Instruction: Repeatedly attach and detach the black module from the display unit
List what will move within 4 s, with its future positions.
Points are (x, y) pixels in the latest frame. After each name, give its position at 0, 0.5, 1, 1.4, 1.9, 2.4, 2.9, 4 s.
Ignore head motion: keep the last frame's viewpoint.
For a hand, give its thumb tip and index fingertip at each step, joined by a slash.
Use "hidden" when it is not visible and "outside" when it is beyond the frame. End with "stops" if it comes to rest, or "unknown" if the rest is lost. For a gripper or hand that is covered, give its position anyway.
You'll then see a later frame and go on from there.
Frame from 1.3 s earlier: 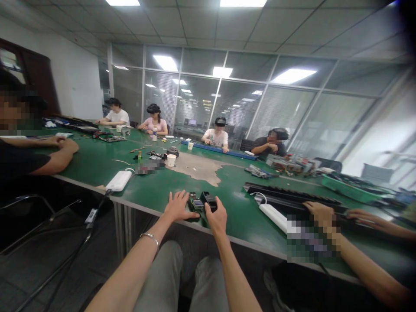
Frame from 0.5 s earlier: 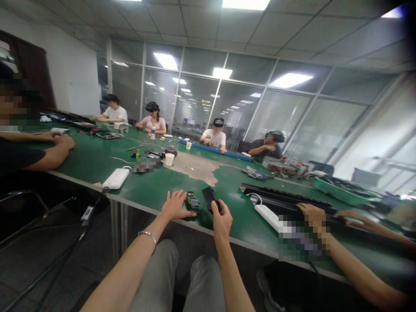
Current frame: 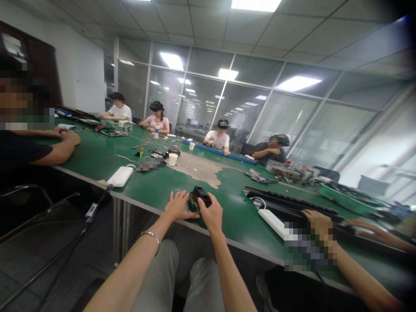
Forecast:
black box-shaped module: (201, 197) (200, 196) (195, 200) (197, 202) (204, 189) (211, 202) (215, 202) (197, 199)
right hand: (202, 199)/(208, 193) (200, 198)/(204, 192) (195, 205)/(201, 196) (195, 206)/(203, 198) (206, 195)/(212, 191) (211, 206)/(221, 200) (216, 205)/(223, 201) (198, 201)/(203, 194)

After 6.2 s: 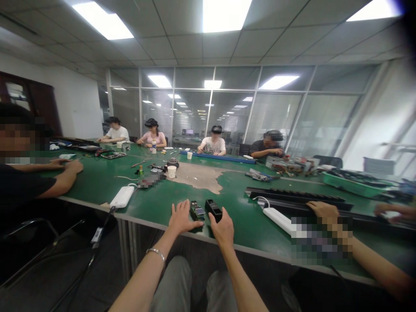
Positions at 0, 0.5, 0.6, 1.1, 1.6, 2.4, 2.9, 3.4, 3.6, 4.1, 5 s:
black box-shaped module: (213, 211) (212, 209) (213, 210) (217, 205) (199, 204) (196, 210) (195, 209) (196, 207) (201, 197) (214, 209) (213, 208)
left hand: (201, 222)/(189, 200) (203, 223)/(190, 201) (203, 223)/(190, 201) (187, 205)/(180, 195) (186, 209)/(185, 205) (186, 209)/(185, 204) (186, 210)/(185, 209) (186, 210)/(186, 214) stops
right hand: (212, 214)/(224, 207) (213, 215)/(222, 209) (213, 216)/(221, 209) (218, 208)/(224, 207) (200, 205)/(206, 201) (196, 213)/(206, 205) (192, 213)/(204, 206) (194, 210)/(202, 204) (201, 202)/(209, 196) (214, 210)/(222, 206) (211, 210)/(217, 208)

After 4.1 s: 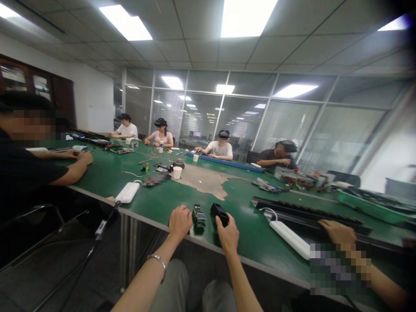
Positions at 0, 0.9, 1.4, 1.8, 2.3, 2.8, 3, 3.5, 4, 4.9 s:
black box-shaped module: (219, 215) (217, 214) (201, 207) (198, 211) (198, 215) (198, 214) (200, 205) (222, 208) (218, 216) (214, 208)
right hand: (219, 216)/(227, 213) (216, 216)/(222, 214) (200, 209)/(205, 207) (197, 212)/(202, 209) (195, 219)/(207, 211) (196, 217)/(203, 214) (198, 209)/(206, 205) (222, 215)/(229, 212) (217, 220)/(226, 217) (214, 212)/(221, 210)

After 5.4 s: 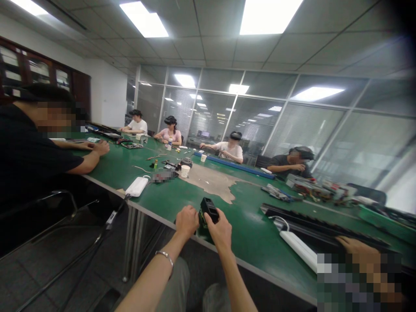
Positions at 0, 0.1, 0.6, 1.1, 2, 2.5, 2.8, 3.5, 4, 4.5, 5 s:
black box-shaped module: (209, 209) (209, 209) (207, 213) (207, 216) (224, 206) (225, 221) (226, 222) (211, 210) (206, 216) (206, 217) (208, 212)
left hand: (198, 212)/(196, 217) (198, 212)/(196, 217) (197, 212)/(196, 216) (200, 216)/(198, 216) (200, 215)/(198, 217) (200, 215)/(198, 217) (200, 215)/(198, 217) (198, 214)/(197, 217) (198, 214)/(197, 217) (198, 215)/(198, 206) (198, 214)/(196, 215)
right hand: (209, 214)/(215, 209) (208, 214)/(215, 208) (206, 218)/(213, 211) (205, 221)/(213, 215) (222, 209)/(231, 205) (226, 225)/(233, 220) (225, 227)/(237, 221) (212, 213)/(219, 209) (205, 221)/(213, 213) (203, 222)/(214, 214) (207, 215)/(216, 210)

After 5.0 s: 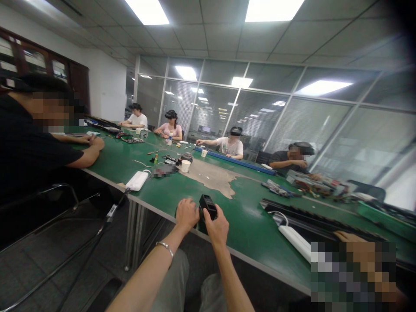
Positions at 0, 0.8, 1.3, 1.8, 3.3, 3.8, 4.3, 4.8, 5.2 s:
black box-shaped module: (208, 206) (226, 209) (226, 215) (225, 210) (206, 210) (216, 201) (226, 210) (226, 215) (224, 209)
right hand: (207, 209)/(216, 205) (226, 213)/(234, 208) (225, 219)/(238, 215) (227, 214)/(233, 212) (206, 213)/(211, 207) (215, 205)/(223, 200) (226, 215)/(234, 210) (224, 219)/(238, 215) (225, 214)/(231, 212)

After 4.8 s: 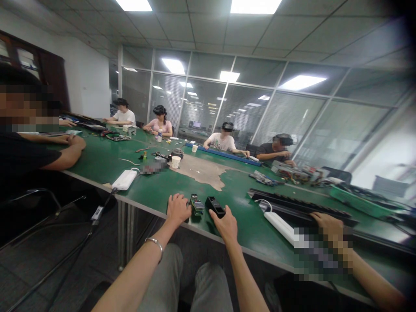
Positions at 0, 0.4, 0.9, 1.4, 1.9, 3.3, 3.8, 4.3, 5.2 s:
black box-shaped module: (215, 207) (213, 202) (199, 198) (196, 200) (197, 204) (212, 202) (214, 206) (212, 204) (199, 198)
left hand: (191, 206)/(189, 204) (191, 206)/(189, 204) (190, 205)/(188, 204) (190, 205)/(188, 204) (190, 205)/(188, 203) (192, 206)/(190, 203) (192, 206)/(191, 202) (196, 220)/(191, 195) (199, 218)/(192, 197)
right hand: (213, 211)/(226, 206) (214, 206)/(219, 204) (200, 200)/(207, 198) (196, 204)/(205, 201) (195, 208)/(211, 201) (213, 205)/(218, 202) (212, 211)/(228, 206) (213, 210)/(219, 208) (200, 201)/(205, 199)

